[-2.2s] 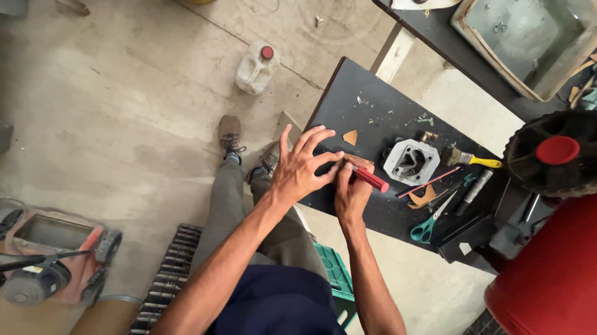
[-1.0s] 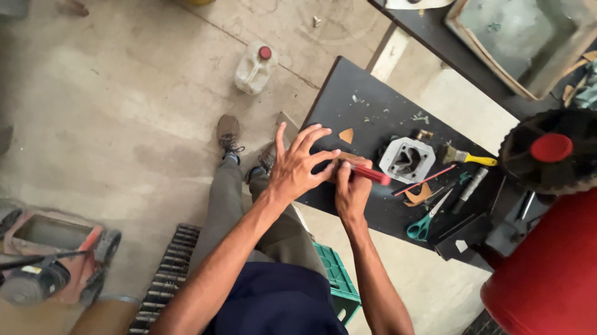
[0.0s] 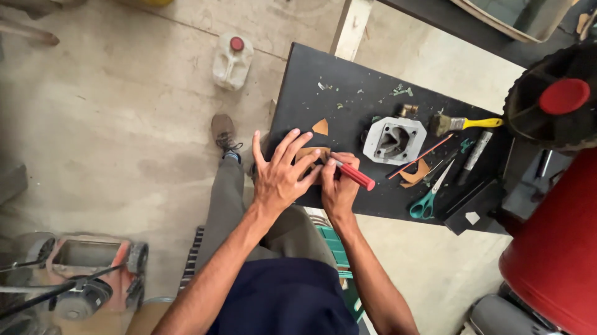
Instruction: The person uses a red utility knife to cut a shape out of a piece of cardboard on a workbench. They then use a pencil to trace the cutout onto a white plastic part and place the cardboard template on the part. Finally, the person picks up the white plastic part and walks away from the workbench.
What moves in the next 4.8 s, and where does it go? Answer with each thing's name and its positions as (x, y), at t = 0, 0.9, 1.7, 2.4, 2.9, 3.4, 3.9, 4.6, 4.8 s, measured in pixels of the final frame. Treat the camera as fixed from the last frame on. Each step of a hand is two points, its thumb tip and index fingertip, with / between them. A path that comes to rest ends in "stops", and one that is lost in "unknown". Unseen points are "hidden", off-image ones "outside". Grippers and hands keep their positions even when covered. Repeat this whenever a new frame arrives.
red utility knife: (354, 174) (346, 177) (360, 178) (333, 178) (326, 177) (323, 179) (342, 183) (337, 179) (337, 180)
brown cardboard gasket template: (315, 158) (312, 157) (314, 163) (309, 158) (308, 156) (308, 155) (306, 158) (298, 159) (299, 158)
left hand: (321, 163)/(319, 153) (315, 158)/(317, 153) (316, 158)/(317, 151) (293, 165)/(294, 157) (291, 165)/(291, 161) (291, 162)/(291, 159) (292, 164)/(291, 158) (301, 169)/(301, 155) (302, 169)/(301, 155)
right hand: (331, 161)/(335, 158) (328, 159)/(332, 158) (338, 162)/(341, 162) (310, 161)/(312, 160) (303, 160)/(308, 158) (305, 161)/(308, 160) (317, 164)/(320, 164) stops

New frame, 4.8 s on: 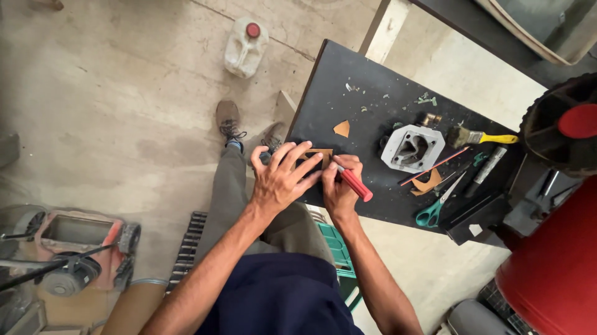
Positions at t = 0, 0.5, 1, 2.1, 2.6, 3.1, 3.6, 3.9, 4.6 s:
red utility knife: (354, 182) (349, 182) (347, 182) (395, 203) (342, 193) (339, 189) (337, 189) stops
brown cardboard gasket template: (319, 158) (320, 156) (321, 156) (314, 170) (330, 169) (328, 165) stops
left hand: (320, 169)/(322, 155) (318, 168)/(323, 151) (318, 168)/(322, 150) (315, 172)/(295, 154) (309, 175)/(315, 161) (307, 171)/(313, 156) stops
right hand: (334, 162)/(339, 161) (332, 162)/(336, 160) (332, 162)/(334, 161) (374, 181)/(376, 182) (323, 173)/(326, 173) (320, 170)/(325, 169) (319, 168)/(323, 167) (318, 168)/(322, 167) (317, 170)/(320, 170)

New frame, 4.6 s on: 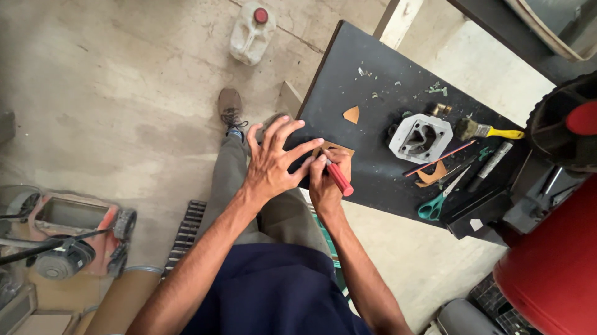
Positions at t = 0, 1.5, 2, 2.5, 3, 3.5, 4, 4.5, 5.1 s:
red utility knife: (339, 178) (339, 189) (334, 189) (329, 189) (328, 190) (354, 211) (357, 190) (354, 187) (345, 189)
brown cardboard gasket template: (333, 153) (325, 140) stops
left hand: (313, 156)/(321, 141) (309, 150)/(296, 134) (309, 150)/(297, 135) (311, 151)/(299, 140) (312, 150)/(297, 139) (315, 148)/(293, 127) (331, 156)/(336, 146) (330, 154)/(335, 145) (331, 154)/(331, 149)
right hand: (323, 156)/(326, 156) (319, 167)/(323, 167) (316, 166)/(320, 165) (316, 165)/(318, 165) (316, 167)/(317, 167) (335, 186)/(337, 183) (339, 168)/(343, 168) (338, 165)/(341, 166) (337, 165)/(338, 168)

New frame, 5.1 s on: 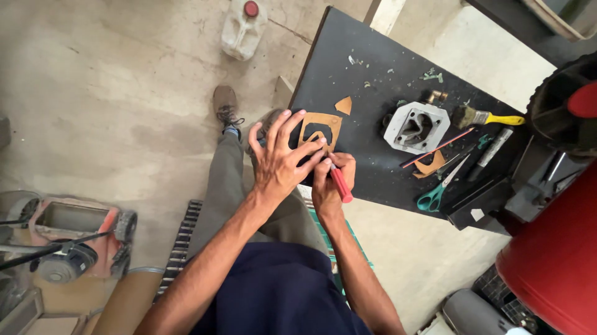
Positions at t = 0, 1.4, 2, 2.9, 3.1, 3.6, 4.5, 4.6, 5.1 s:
red utility knife: (340, 183) (344, 189) (343, 185) (337, 184) (337, 185) (335, 186) (364, 154) (370, 158) (386, 166)
brown cardboard gasket template: (320, 133) (333, 141) (332, 140) (332, 140) (332, 141) (332, 140) (346, 142) (354, 153) (427, 137)
left hand: (323, 148)/(323, 142) (319, 143)/(290, 97) (317, 147)/(288, 101) (323, 144)/(289, 103) (323, 145)/(288, 104) (322, 144)/(287, 103) (331, 144)/(323, 145) (340, 147)/(333, 143) (422, 123)/(421, 116)
right hand: (330, 159)/(331, 161) (326, 166)/(327, 163) (325, 162)/(328, 163) (324, 162)/(326, 162) (323, 163)/(325, 164) (322, 163)/(324, 164) (365, 175)/(383, 170) (378, 178)/(390, 175) (433, 146)/(438, 143)

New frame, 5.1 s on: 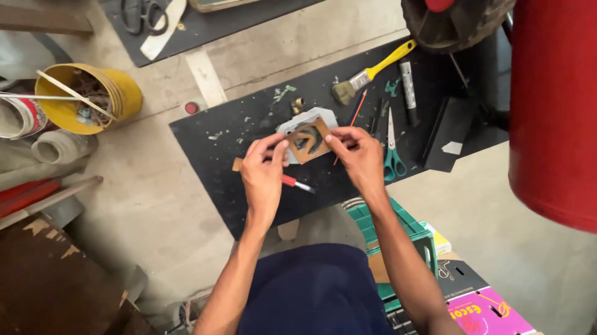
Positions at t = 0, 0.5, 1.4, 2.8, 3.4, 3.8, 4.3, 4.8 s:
brown cardboard gasket template: (309, 140) (311, 137) (309, 138) (310, 138) (309, 138) (308, 137) (308, 138) (334, 170)
left hand: (285, 141)/(284, 135) (293, 138)/(283, 126) (307, 155)/(286, 129) (304, 157)/(296, 132) (300, 157)/(295, 133) (300, 156)/(295, 133) (305, 159)/(296, 133) (317, 176)/(321, 172)
right hand: (326, 139)/(332, 132) (327, 137)/(332, 124) (326, 144)/(319, 121) (326, 150)/(315, 116) (325, 153)/(315, 119) (326, 152)/(314, 116) (326, 151)/(314, 116) (344, 174)/(347, 147)

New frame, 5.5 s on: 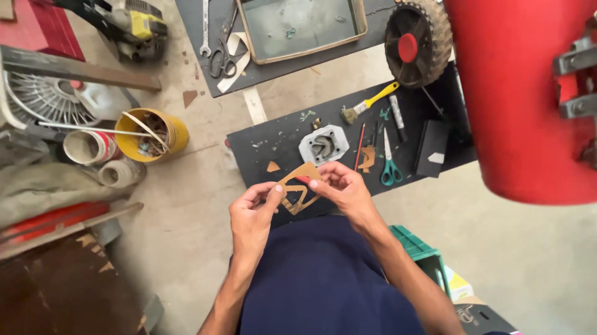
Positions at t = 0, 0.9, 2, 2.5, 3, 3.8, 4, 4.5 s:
brown cardboard gasket template: (298, 188) (298, 176) (333, 185) (346, 202) (361, 199) (351, 190) (353, 192) (360, 188)
red and blue pencil: (359, 148) (352, 150) (333, 198) (363, 209) (374, 205) (346, 217) (348, 214) (350, 211)
left hand: (280, 186)/(278, 183) (288, 175)/(281, 175) (300, 208)/(301, 194) (324, 243)/(330, 236) (343, 246)/(341, 240) (326, 232)/(321, 218) (326, 231)/(323, 219) (332, 230)/(330, 216)
right hand: (307, 183)/(311, 173) (362, 172)/(364, 171) (354, 231)/(343, 198) (362, 238)/(358, 235) (353, 224)/(355, 229) (342, 245)/(345, 230) (342, 239)/(347, 229) (347, 241)/(350, 228)

